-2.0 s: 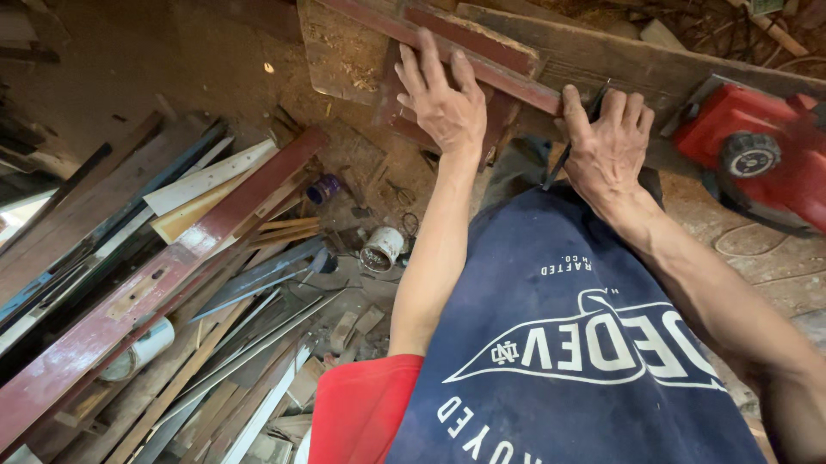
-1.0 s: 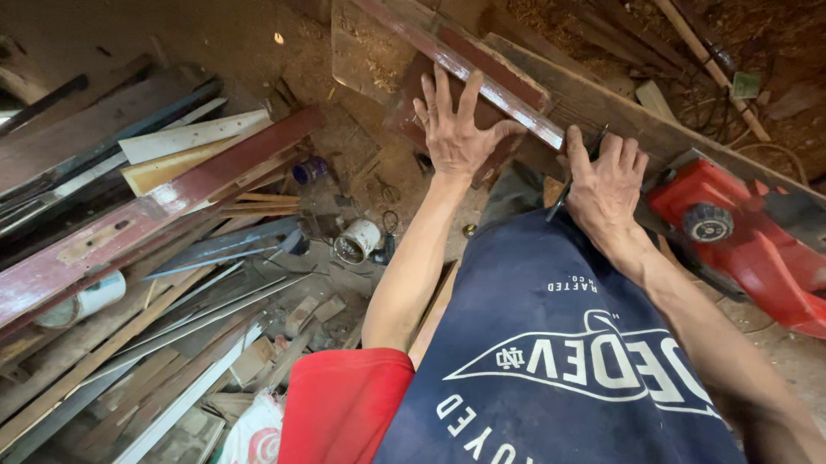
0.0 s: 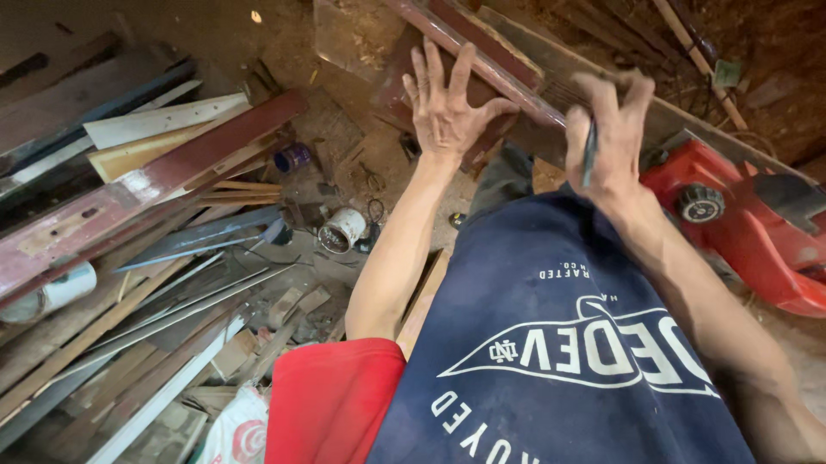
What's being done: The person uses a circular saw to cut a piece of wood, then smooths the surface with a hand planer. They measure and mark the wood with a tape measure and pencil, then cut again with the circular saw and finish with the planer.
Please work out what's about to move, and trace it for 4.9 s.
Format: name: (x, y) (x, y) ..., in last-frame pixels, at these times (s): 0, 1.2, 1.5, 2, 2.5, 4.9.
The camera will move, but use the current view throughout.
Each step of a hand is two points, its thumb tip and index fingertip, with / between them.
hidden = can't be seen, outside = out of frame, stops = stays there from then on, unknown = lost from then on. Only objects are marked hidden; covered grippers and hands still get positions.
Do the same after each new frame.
long reddish-brown wooden strip: (458, 46) (524, 76) (513, 62) (575, 59) (597, 85) hidden
dark marking pen: (589, 152) (545, 68) (619, 108) (637, 98) (639, 102) hidden
left hand: (515, 109)/(467, 45) (537, 103)/(493, 42) (551, 110)/(504, 44) (528, 85)/(500, 44) (515, 46)/(468, 1) unknown
right hand: (578, 114)/(580, 80) (564, 80)/(553, 66) (598, 99)/(615, 98) (627, 111)/(642, 95) (634, 116)/(645, 103) (739, 262)/(746, 258)

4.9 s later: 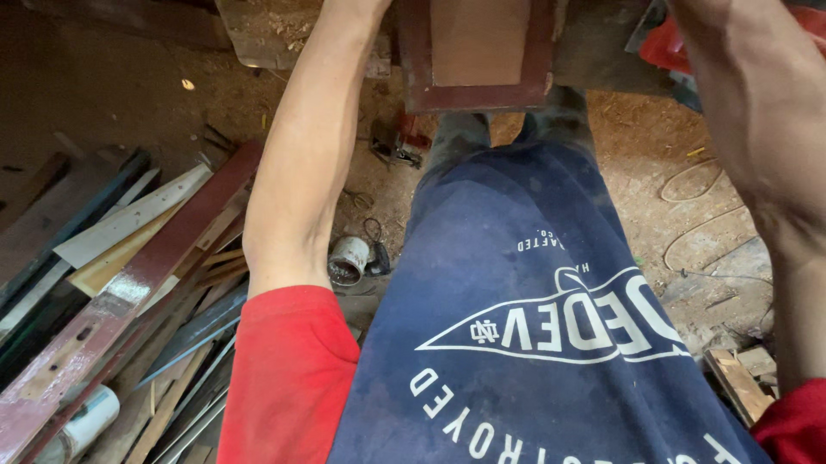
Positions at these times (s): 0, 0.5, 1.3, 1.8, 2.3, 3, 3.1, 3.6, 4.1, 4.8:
dark marking pen: hidden hidden (575, 29) (517, 31) (660, 18) (507, 31) (501, 32) (616, 11) (552, 11) outside
right hand: (703, 98)/(707, 91) (661, 9)/outside (575, 9)/(567, 13) (500, 22)/(504, 6) (644, 5)/outside (487, 17)/(492, 0) (482, 19)/(485, 4) outside (537, 5)/outside outside

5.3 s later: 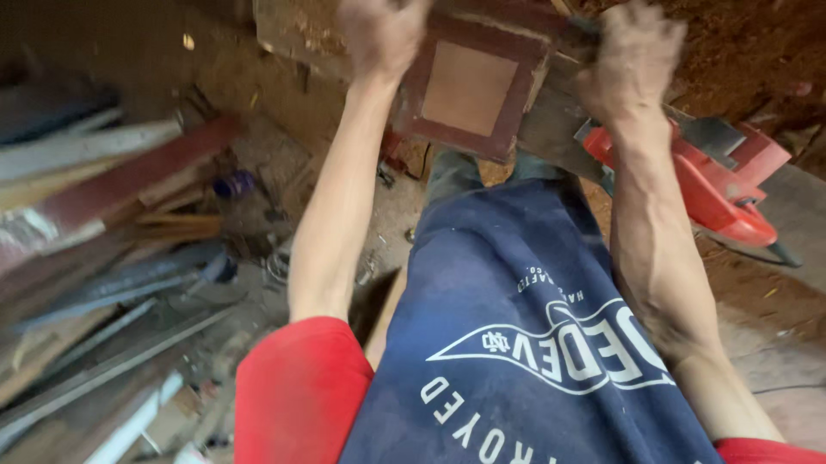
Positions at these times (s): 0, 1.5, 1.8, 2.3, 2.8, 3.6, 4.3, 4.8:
dark marking pen: (587, 26) (381, 311) hidden hidden hidden hidden hidden hidden
circular saw with grey blade guard: hidden (318, 217) (318, 217) (333, 221) (379, 257) (404, 203) (348, 164) (404, 157)
red electric hand planer: (703, 180) (703, 180) (703, 180) (703, 180) (703, 180) (550, 163) (598, 240) (598, 240)
left hand: outside (377, 303)/(380, 301) (383, 300)/(387, 299) (374, 317)/(377, 316) (369, 279)/(382, 271) (370, 206)/(373, 214) (370, 170)/(391, 169) (304, 148)/(293, 133)
right hand: (597, 56)/(609, 13) (372, 254)/(367, 246) (366, 217)/(368, 208) (355, 249)/(356, 230) (370, 281)/(363, 248) (555, 196)/(567, 158) (378, 207)/(388, 152) (422, 192)/(430, 153)

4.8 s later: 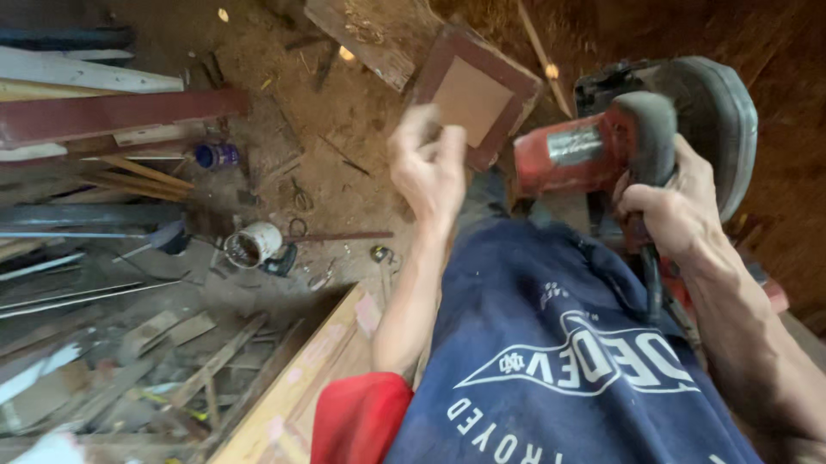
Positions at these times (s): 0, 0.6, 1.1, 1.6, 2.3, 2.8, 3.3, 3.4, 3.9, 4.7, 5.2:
square wooden panel with red-brown frame: (472, 98) (491, 70) (490, 68) (483, 61) (489, 56) (489, 46) (495, 31) (496, 26) (503, 8) outside outside
circular saw with grey blade guard: (639, 148) (607, 142) (583, 136) (576, 128) (570, 124) (571, 111) (575, 99) (575, 98) (578, 81) (569, 42) (554, 35)
left hand: (456, 134)/(432, 117) (472, 129)/(441, 85) (474, 139)/(448, 90) (466, 132)/(447, 86) (474, 131)/(450, 88) (476, 127)/(453, 85) (478, 121)/(461, 80) (479, 120)/(464, 81) (495, 114)/(465, 78) (485, 54)/(493, 38) (481, 39)/(497, 19)
right hand: (623, 194)/(626, 150) (568, 209)/(581, 172) (547, 208)/(549, 176) (535, 193)/(545, 166) (533, 185)/(540, 158) (536, 174)/(537, 141) (544, 164)/(543, 135) (546, 164)/(544, 133) (549, 144)/(550, 107) (542, 109)/(545, 68) (535, 108)/(528, 65)

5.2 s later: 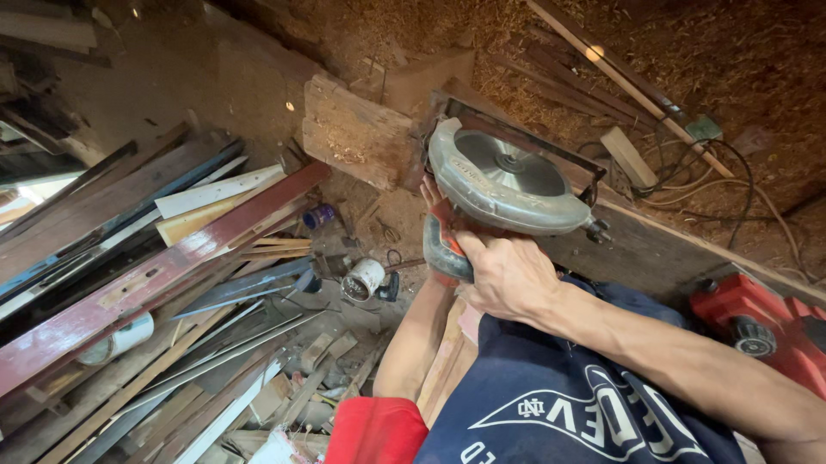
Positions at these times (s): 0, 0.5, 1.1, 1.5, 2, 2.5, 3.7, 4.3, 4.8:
dark marking pen: hidden hidden hidden hidden hidden hidden (404, 328) (404, 456) (406, 454)
square wooden panel with red-brown frame: (426, 142) hidden hidden hidden hidden (541, 173) (455, 160) stops
circular saw with grey blade guard: (501, 193) (475, 188) (478, 184) (482, 180) (486, 177) (477, 171) (519, 308) (395, 392) (377, 350)
left hand: (439, 195)/(460, 167) (421, 202)/(441, 178) (436, 219)/(441, 197) (431, 246)/(433, 206) (449, 250)/(438, 225) (458, 250)/(462, 247) (407, 322)/(402, 318) (404, 451)/(403, 446) (400, 447)/(401, 442)
right hand: (467, 280)/(460, 240) (441, 276)/(435, 241) (440, 264)/(438, 235) (440, 268)/(439, 233) (428, 259)/(439, 228) (425, 251)/(432, 215) (464, 383)/(472, 347) outside/(370, 443) (368, 397)/(363, 378)

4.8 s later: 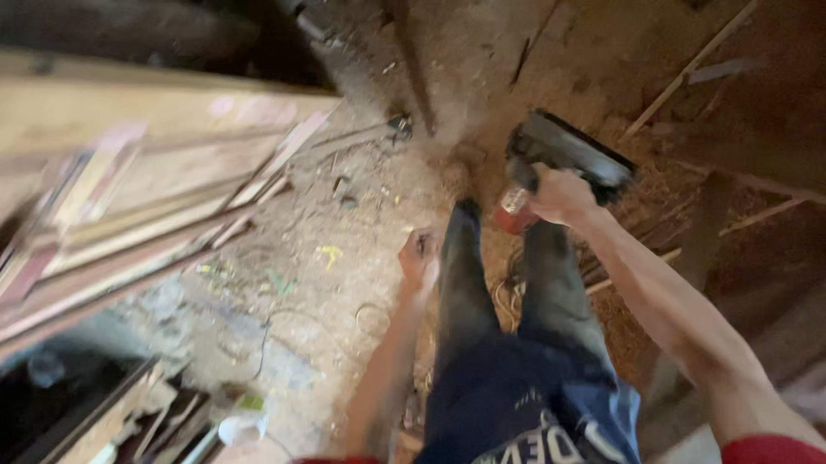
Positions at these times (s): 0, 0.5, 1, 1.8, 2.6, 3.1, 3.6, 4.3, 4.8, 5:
dark marking pen: (422, 244) (423, 187) (441, 152) hidden hidden hidden hidden hidden hidden hidden
square wooden panel with red-brown frame: outside outside outside outside outside (649, 226) (694, 186) (644, 235) (656, 230) (654, 228)
circular saw with grey blade guard: (561, 168) (470, 4) (490, 23) hidden hidden hidden hidden hidden hidden hidden
red electric hand planer: outside outside outside outside (569, 401) (577, 400) (562, 360) (576, 386) (592, 351) (605, 343)
left hand: (429, 233)/(429, 227) (436, 175)/(433, 174) (458, 147)/(450, 143) (488, 222)/(490, 209) (614, 319)/(670, 289) (611, 256)/(657, 282) (674, 285)/(738, 258) (627, 313)/(659, 279) (622, 333)/(657, 299) (598, 325)/(622, 295)
right hand: (530, 197)/(539, 167) (428, 7)/outside (470, 112)/(474, 107) (659, 449)/outside (575, 431)/(580, 430) (583, 429)/(598, 424) (561, 387)/(563, 382) (594, 432)/(599, 426) (591, 410)/(600, 411) (612, 404)/(619, 403)

